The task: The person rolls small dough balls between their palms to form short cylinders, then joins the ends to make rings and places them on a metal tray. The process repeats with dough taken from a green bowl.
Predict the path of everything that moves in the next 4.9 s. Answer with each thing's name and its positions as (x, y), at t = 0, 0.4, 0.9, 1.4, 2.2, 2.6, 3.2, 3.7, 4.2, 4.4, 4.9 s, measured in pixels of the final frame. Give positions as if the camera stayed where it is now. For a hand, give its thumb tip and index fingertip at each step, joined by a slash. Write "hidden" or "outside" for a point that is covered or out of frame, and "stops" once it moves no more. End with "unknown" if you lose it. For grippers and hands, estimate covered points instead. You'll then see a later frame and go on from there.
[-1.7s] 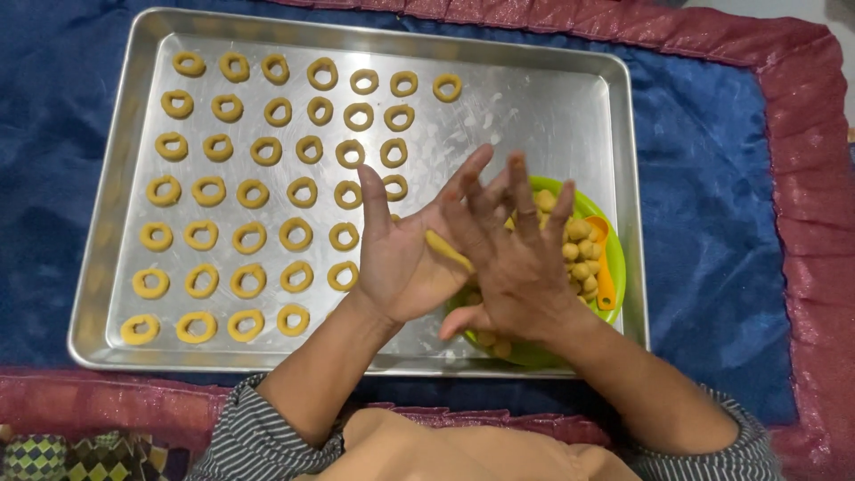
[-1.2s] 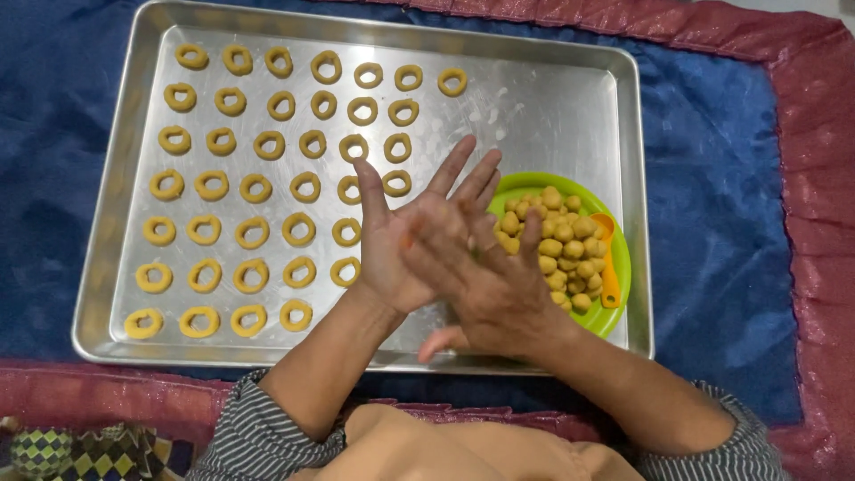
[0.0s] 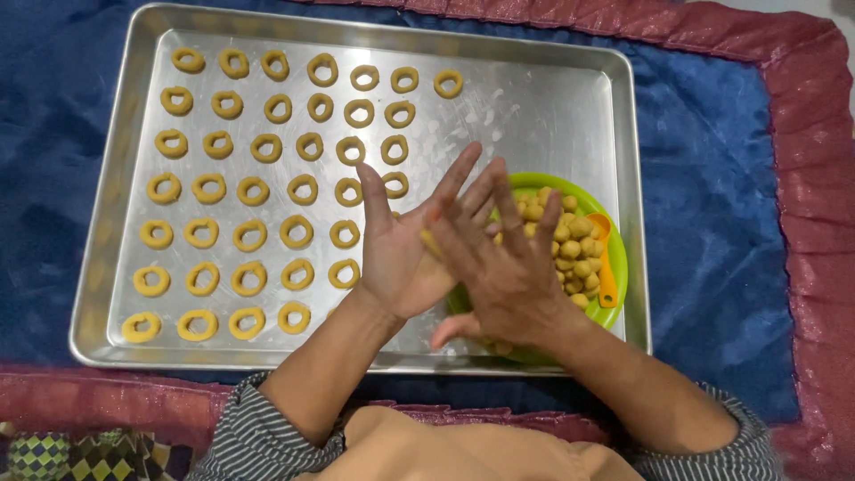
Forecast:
yellow dough piece: (432, 242) (437, 246) (444, 252) hidden hidden (438, 236) (449, 240) (460, 243) (475, 200) (442, 201) (470, 208)
left hand: (363, 166)/(480, 147) (355, 162)/(472, 143) (365, 163)/(486, 148) (364, 164)/(476, 148) (363, 163)/(483, 148) (362, 164)/(489, 149) (361, 160)/(486, 144) (409, 175)/(500, 165) (472, 197)/(479, 187) (439, 172)/(446, 163) (460, 196)/(454, 176)
right hand: (428, 352)/(430, 219) (418, 376)/(406, 255) (435, 327)/(442, 190) (419, 367)/(405, 249) (414, 363)/(400, 251) (424, 331)/(434, 199) (415, 369)/(403, 251) (464, 235)/(459, 230) (456, 240)/(471, 175) (455, 249)/(461, 204) (491, 198)/(493, 182)

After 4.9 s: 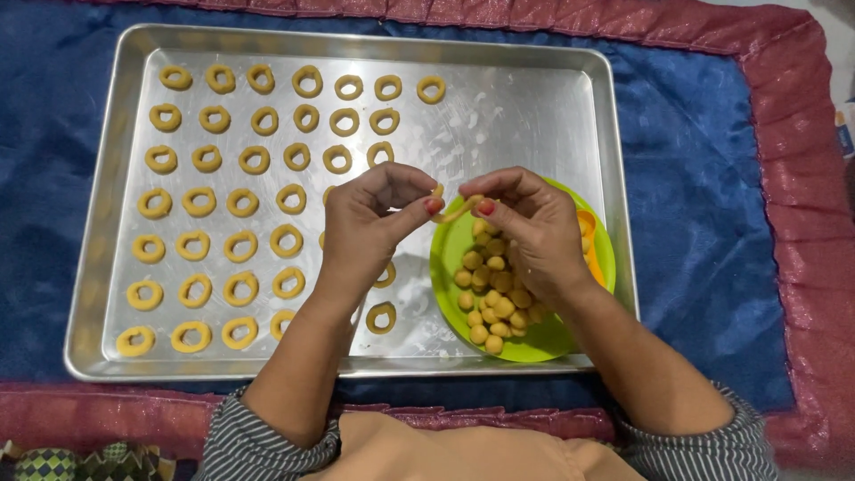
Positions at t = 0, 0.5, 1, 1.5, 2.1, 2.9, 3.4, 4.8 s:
yellow dough piece: (453, 210) (459, 221) (473, 149) (422, 138) stops
left hand: (443, 199)/(436, 180) (452, 213)/(454, 200) (369, 135)/(373, 109) (404, 160)/(403, 143) (405, 157)/(412, 134) (370, 183)/(454, 156) (340, 198)/(438, 146) (347, 196)/(466, 161)
right hand: (473, 199)/(475, 183) (462, 204)/(463, 192) (471, 138)/(478, 133) (420, 122)/(426, 123) (461, 135)/(449, 133) (425, 265)/(429, 246) (407, 376)/(415, 252) (429, 356)/(435, 214)

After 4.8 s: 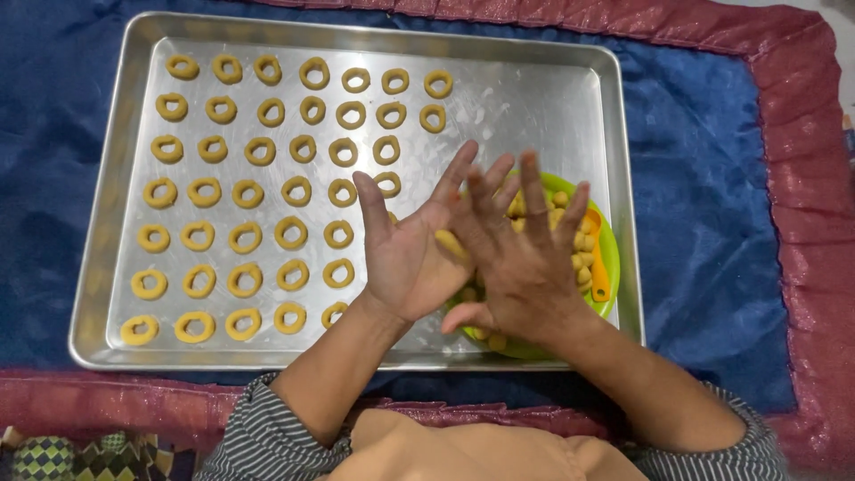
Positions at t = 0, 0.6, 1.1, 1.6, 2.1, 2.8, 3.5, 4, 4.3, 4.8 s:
yellow dough piece: (452, 244) (455, 237) (445, 238) (435, 239) (425, 240) hidden hidden hidden hidden (446, 259)
left hand: (359, 173)/(478, 142) (355, 174)/(474, 144) (343, 160)/(454, 132) (344, 166)/(455, 136) (354, 164)/(470, 141) (350, 171)/(465, 144) (356, 173)/(473, 151) (360, 175)/(467, 153) (361, 171)/(467, 150) (369, 174)/(480, 162)
right hand: (437, 335)/(446, 194) (438, 317)/(457, 182) (414, 375)/(391, 261) (419, 340)/(409, 223) (422, 344)/(422, 206) (420, 362)/(412, 234) (432, 359)/(424, 223) (422, 345)/(416, 218) (418, 396)/(386, 281) (440, 335)/(442, 199)

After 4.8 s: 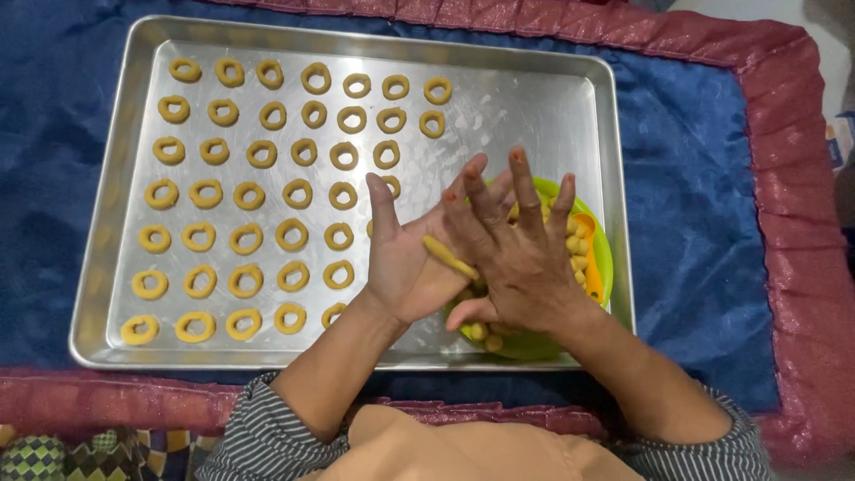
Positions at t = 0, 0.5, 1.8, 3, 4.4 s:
yellow dough piece: (450, 258) hidden (417, 256) (427, 224) (465, 191)
left hand: (374, 172)/(485, 161) (365, 169)/(471, 149) (373, 179)/(470, 149) (375, 168)/(484, 139) (463, 188)/(472, 196)
right hand: (443, 333)/(446, 197) (419, 358)/(399, 250) (406, 379)/(419, 238) (411, 338)/(431, 201) (454, 230)/(451, 195)

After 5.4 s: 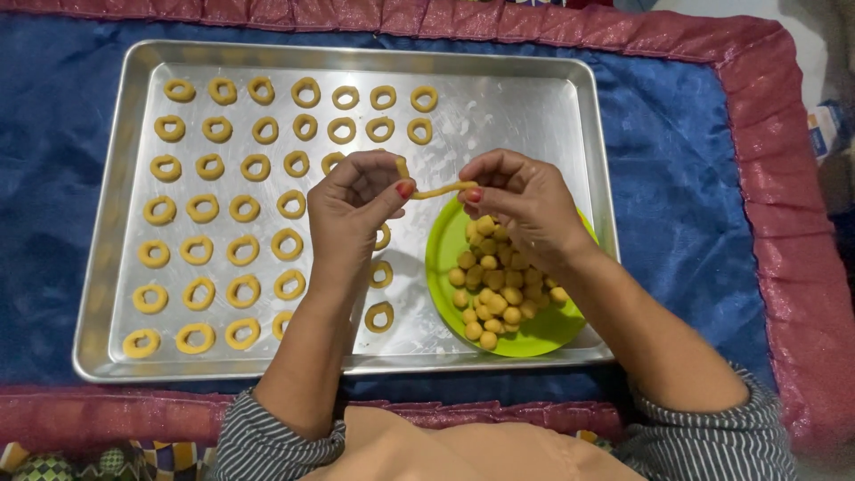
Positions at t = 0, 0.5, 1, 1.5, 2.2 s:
yellow dough piece: (430, 191) (434, 198) (424, 186) (412, 177) (419, 186)
left hand: (412, 180)/(399, 164) (422, 198)/(418, 171) (411, 184)/(413, 167) (385, 183)/(391, 158) (391, 196)/(399, 171)
right hand: (465, 192)/(466, 175) (443, 183)/(446, 164) (421, 175)/(423, 166) (415, 172)/(419, 168) (428, 172)/(425, 168)

